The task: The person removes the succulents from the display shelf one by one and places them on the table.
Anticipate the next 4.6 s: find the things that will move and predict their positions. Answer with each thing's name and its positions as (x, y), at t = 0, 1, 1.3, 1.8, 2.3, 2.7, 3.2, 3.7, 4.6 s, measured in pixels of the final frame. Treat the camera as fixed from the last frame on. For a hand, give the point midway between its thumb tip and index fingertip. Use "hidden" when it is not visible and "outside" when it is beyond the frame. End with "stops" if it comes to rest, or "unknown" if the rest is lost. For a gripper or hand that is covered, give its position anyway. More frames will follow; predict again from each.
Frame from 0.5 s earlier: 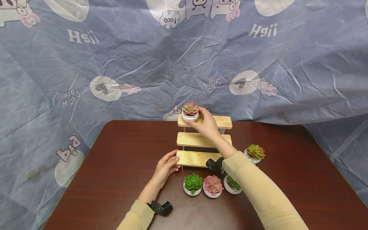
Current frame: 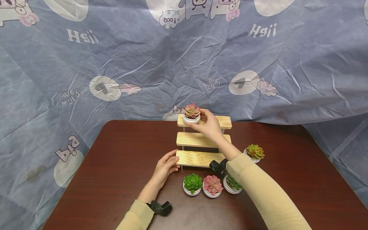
pink-green succulent in white pot: (192, 114) (210, 119) (218, 122) (228, 129) (241, 137) (247, 143) (257, 152) (267, 159) (274, 170)
right hand: (197, 117) (214, 122) (222, 125) (234, 132) (245, 139) (253, 146) (262, 154) (273, 163) (279, 172)

